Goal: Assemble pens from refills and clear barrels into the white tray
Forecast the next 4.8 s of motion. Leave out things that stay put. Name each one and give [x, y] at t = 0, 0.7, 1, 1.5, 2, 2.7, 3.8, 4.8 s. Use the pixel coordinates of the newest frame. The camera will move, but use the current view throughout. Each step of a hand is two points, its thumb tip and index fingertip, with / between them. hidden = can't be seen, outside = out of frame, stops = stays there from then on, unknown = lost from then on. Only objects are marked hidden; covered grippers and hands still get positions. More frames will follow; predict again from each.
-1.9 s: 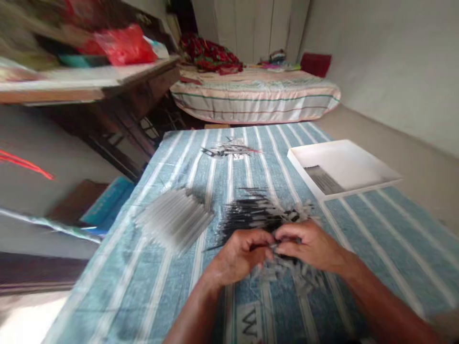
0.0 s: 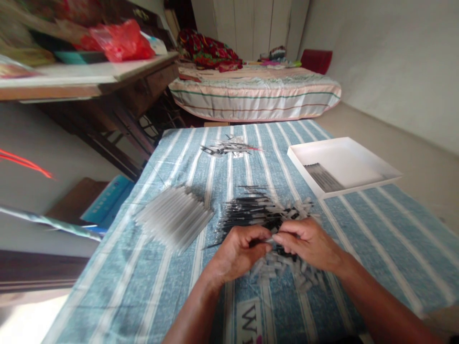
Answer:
clear pen barrel: [267, 242] [254, 235] [252, 234] [252, 230] [251, 227] [250, 224] [311, 169] hidden
translucent pen cap: hidden hidden hidden [274, 256] [272, 249] [270, 240] [323, 180] hidden
left hand: [272, 249]/[276, 252] [259, 227]/[256, 230] [254, 219]/[250, 221] [247, 214]/[245, 219] [247, 213]/[245, 212] [246, 212]/[245, 219] [258, 216]/[253, 214] [265, 220]/[259, 224]
right hand: [275, 237]/[288, 252] [288, 263]/[288, 265] [286, 257]/[288, 264] [275, 263]/[278, 265] [273, 254]/[276, 258] [274, 244]/[273, 253] [321, 177]/[322, 184] unknown

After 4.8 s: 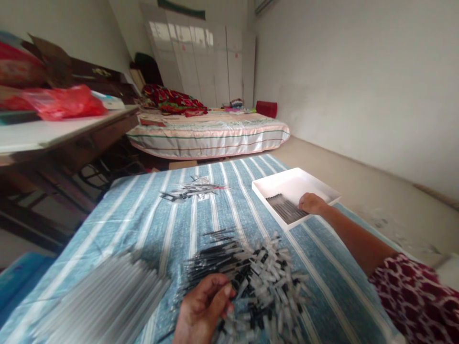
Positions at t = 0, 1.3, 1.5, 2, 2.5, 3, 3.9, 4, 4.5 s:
clear pen barrel: hidden hidden hidden hidden hidden [166, 288] [179, 287] [182, 285] [185, 289]
left hand: [233, 283]/[230, 287] [189, 283]/[194, 285] [164, 297]/[170, 301] [160, 306]/[164, 309] [162, 308]/[168, 310] [161, 297]/[165, 297] [180, 286]/[184, 290] [182, 287]/[186, 292] [187, 290]/[195, 281]

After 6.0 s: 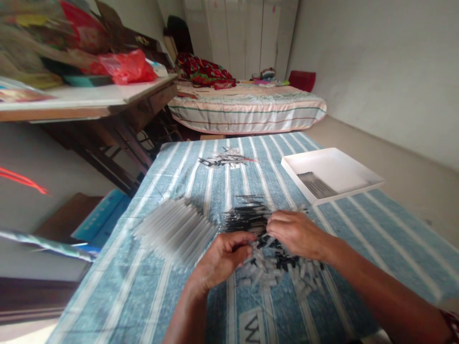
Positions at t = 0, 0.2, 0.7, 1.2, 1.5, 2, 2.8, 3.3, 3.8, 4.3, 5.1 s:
clear pen barrel: [249, 240] [251, 237] [249, 236] [251, 240] [253, 240] [252, 242] [253, 242] [256, 243] [259, 244] stops
left hand: [254, 251]/[261, 252] [253, 245]/[259, 238] [251, 240]/[256, 231] [257, 245]/[261, 236] [259, 244]/[263, 236] [258, 241]/[261, 235] [260, 239]/[263, 240] [262, 242]/[262, 242] [264, 245]/[265, 246] [266, 247]/[266, 249] [271, 252]/[268, 254]
right hand: [272, 232]/[274, 241] [266, 231]/[262, 233] [279, 253]/[283, 260] [275, 250]/[273, 255] [271, 236]/[270, 232] [265, 234]/[264, 231] [265, 235]/[262, 232] [266, 238]/[262, 240] [267, 242]/[265, 244] [265, 243]/[271, 247] [265, 244]/[276, 254]

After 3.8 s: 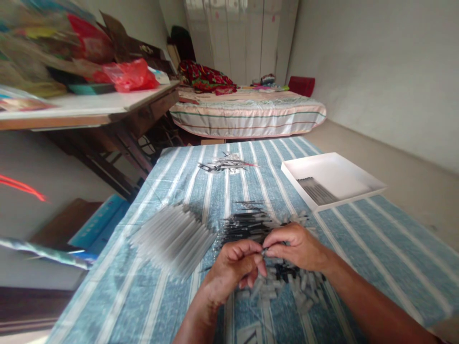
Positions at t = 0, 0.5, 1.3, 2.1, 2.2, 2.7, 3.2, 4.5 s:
clear pen barrel: [258, 254] [258, 256] [259, 256] [266, 255] [267, 254] [277, 260] [264, 272] [227, 226]
small pen tip: [263, 251] hidden hidden hidden hidden hidden hidden [249, 231]
left hand: [263, 256]/[265, 257] [265, 258]/[265, 259] [271, 263]/[268, 266] [275, 267]/[275, 268] [278, 268]/[279, 268] [280, 277]/[283, 269] [264, 281]/[264, 281] [232, 225]/[231, 224]
right hand: [266, 253]/[264, 255] [264, 254]/[271, 257] [264, 254]/[276, 265] [268, 256]/[280, 266] [269, 254]/[284, 267] [280, 257]/[298, 274] [271, 270]/[283, 278] [281, 223]/[282, 226]

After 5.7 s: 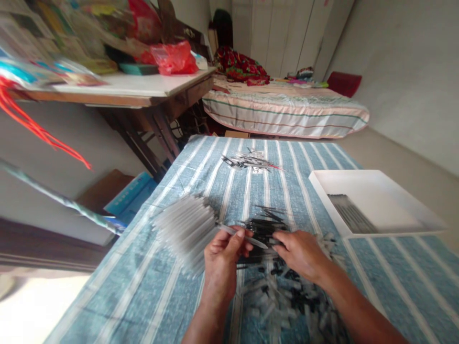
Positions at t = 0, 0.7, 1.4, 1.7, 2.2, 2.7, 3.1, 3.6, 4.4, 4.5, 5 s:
clear pen barrel: [242, 236] [241, 237] [242, 239] [243, 239] [243, 240] [246, 241] [245, 242] [236, 241] [241, 248] [243, 250] [245, 253]
translucent pen cap: [275, 242] [278, 248] [275, 248] [267, 249] [267, 252] [268, 255] [268, 254] [254, 263] [250, 277] [252, 280] [255, 284]
left hand: [246, 232]/[245, 233] [241, 231]/[240, 232] [239, 231]/[237, 233] [244, 232]/[243, 235] [247, 233]/[245, 236] [251, 235]/[248, 238] [248, 234]/[247, 238] [234, 227]/[237, 238] [241, 229]/[243, 240] [242, 229]/[245, 242] [246, 232]/[249, 245]
right hand: [277, 247]/[275, 246] [283, 242]/[281, 243] [278, 251]/[279, 249] [271, 255]/[271, 252] [270, 255]/[269, 258] [271, 257]/[271, 261] [268, 254]/[268, 256] [280, 262]/[278, 261] [284, 277]/[281, 285] [284, 277]/[281, 285] [280, 280]/[279, 290]

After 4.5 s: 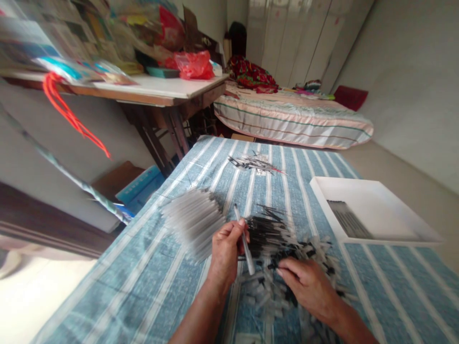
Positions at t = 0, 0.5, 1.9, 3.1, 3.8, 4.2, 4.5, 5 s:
clear pen barrel: [244, 240] [246, 242] [352, 199] hidden hidden hidden hidden hidden
left hand: [245, 220]/[246, 233] [249, 222]/[250, 236] [268, 236]/[266, 244] [226, 229]/[229, 234] [220, 241]/[222, 242] [221, 240]/[224, 243] [222, 237]/[225, 240] [227, 233]/[231, 230]
right hand: [280, 270]/[276, 278] [276, 272]/[274, 282] [358, 211]/[361, 217] [339, 227]/[343, 236] [293, 252]/[299, 267] [282, 258]/[287, 272] [271, 265]/[275, 276] [255, 266]/[252, 272]

